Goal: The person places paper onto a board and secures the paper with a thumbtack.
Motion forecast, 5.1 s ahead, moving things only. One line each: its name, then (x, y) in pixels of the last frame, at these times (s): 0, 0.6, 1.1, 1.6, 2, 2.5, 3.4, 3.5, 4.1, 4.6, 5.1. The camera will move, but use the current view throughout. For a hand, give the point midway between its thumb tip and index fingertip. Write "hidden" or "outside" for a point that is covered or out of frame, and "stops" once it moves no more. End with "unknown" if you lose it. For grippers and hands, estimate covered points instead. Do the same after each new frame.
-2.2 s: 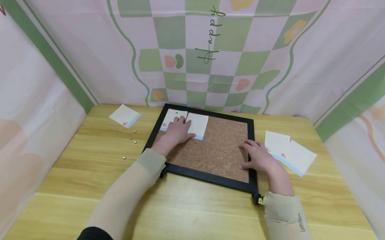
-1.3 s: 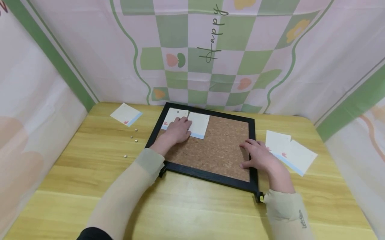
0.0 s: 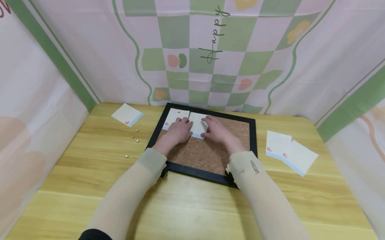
left hand: (201, 127) (200, 127) (187, 127) (162, 136) (142, 147) (138, 154) (137, 154) (137, 153) stops

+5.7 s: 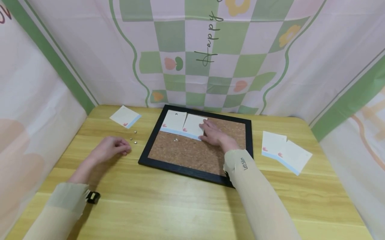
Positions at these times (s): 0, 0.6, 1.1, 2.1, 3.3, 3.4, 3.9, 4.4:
small metal thumbtack: (129, 148) (132, 144) (140, 142) (170, 131) (188, 125) (190, 124) (195, 119) (196, 117)
left hand: (138, 149) (141, 145) (148, 142) (178, 133) (196, 125) (197, 123) (202, 119) (204, 118)

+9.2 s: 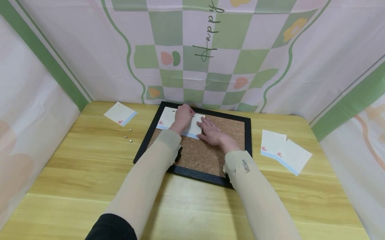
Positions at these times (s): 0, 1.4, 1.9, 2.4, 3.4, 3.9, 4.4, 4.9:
left hand: (202, 114) (202, 114) (200, 115) (193, 121) (165, 123) (162, 128) stops

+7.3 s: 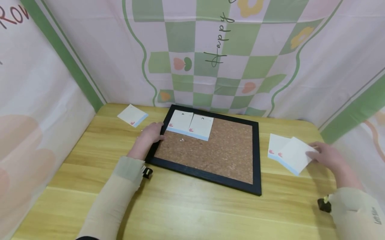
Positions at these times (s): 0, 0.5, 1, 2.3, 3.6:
white note paper with blue stripe: hidden (291, 149) (269, 145) (232, 135) (222, 133)

